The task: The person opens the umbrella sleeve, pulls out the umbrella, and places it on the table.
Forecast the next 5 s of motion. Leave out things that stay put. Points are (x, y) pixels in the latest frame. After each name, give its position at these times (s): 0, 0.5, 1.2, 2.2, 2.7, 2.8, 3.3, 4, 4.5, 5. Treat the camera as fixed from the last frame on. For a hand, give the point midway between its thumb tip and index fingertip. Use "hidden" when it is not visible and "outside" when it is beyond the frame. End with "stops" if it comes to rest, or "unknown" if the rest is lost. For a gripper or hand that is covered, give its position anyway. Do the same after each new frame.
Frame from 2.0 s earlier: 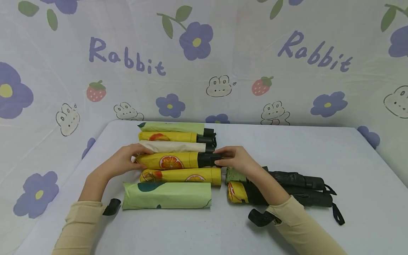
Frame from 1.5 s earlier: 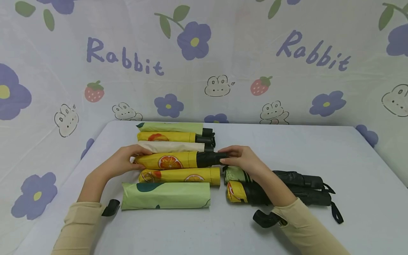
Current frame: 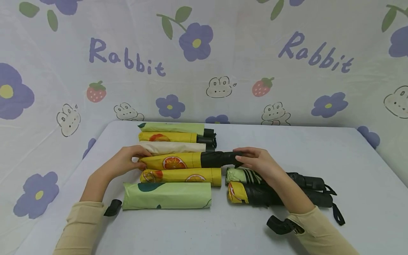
left hand: (158, 158) (158, 158) (159, 159) (159, 159) (158, 158) (159, 158) (166, 159) (166, 161) (161, 162) (159, 161)
right hand: (236, 152) (237, 152) (240, 152) (243, 152) (244, 151) (244, 150) (240, 150) (229, 154) (233, 152) (235, 154)

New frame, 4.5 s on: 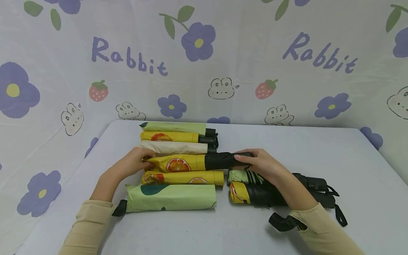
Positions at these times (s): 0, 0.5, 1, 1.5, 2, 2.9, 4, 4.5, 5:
left hand: (162, 162) (160, 161) (162, 162) (162, 162) (172, 159) (177, 159) (175, 162) (172, 162) (168, 162)

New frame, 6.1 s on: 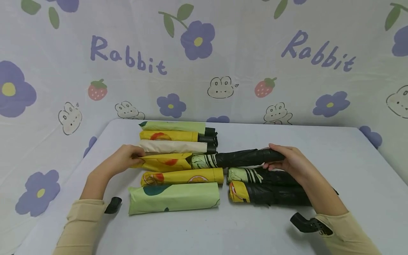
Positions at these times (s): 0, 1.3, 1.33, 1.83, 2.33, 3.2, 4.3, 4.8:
yellow orange-print umbrella sleeve: (165, 162) (168, 162) (168, 162) (170, 161) (170, 163) (171, 162) stops
black umbrella with green striped tip: (236, 159) (240, 153) (241, 153) (252, 150) (261, 152) (272, 161) stops
left hand: (154, 158) (156, 158) (157, 158) (158, 158) (158, 158) (159, 159) (165, 160) (166, 153)
right hand: (263, 147) (269, 147) (269, 147) (274, 145) (289, 147) (301, 159) (306, 159) (308, 159)

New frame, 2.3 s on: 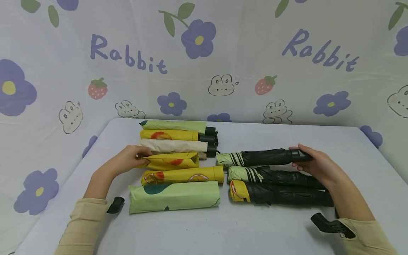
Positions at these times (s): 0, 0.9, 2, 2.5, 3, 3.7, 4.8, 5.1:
black umbrella with green striped tip: (263, 157) (272, 163) (274, 162) (275, 162) (275, 162) (275, 163) (280, 162) (280, 162)
left hand: (159, 158) (160, 159) (167, 159) (167, 152) (162, 144) stops
right hand: (289, 146) (301, 158) (306, 158) (307, 158) (306, 158) (309, 155) (255, 134) (239, 135)

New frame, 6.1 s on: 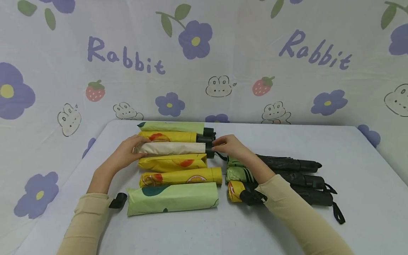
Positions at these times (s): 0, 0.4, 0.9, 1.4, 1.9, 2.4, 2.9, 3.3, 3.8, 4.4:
black umbrella with yellow tip: (210, 149) (209, 151) (209, 152) (208, 149) (206, 146) (210, 144) (216, 142) (221, 142) (225, 143) (233, 142)
right hand: (215, 144) (213, 148) (212, 151) (211, 147) (212, 141) (221, 137) (232, 133) (239, 131) (245, 132) (259, 130)

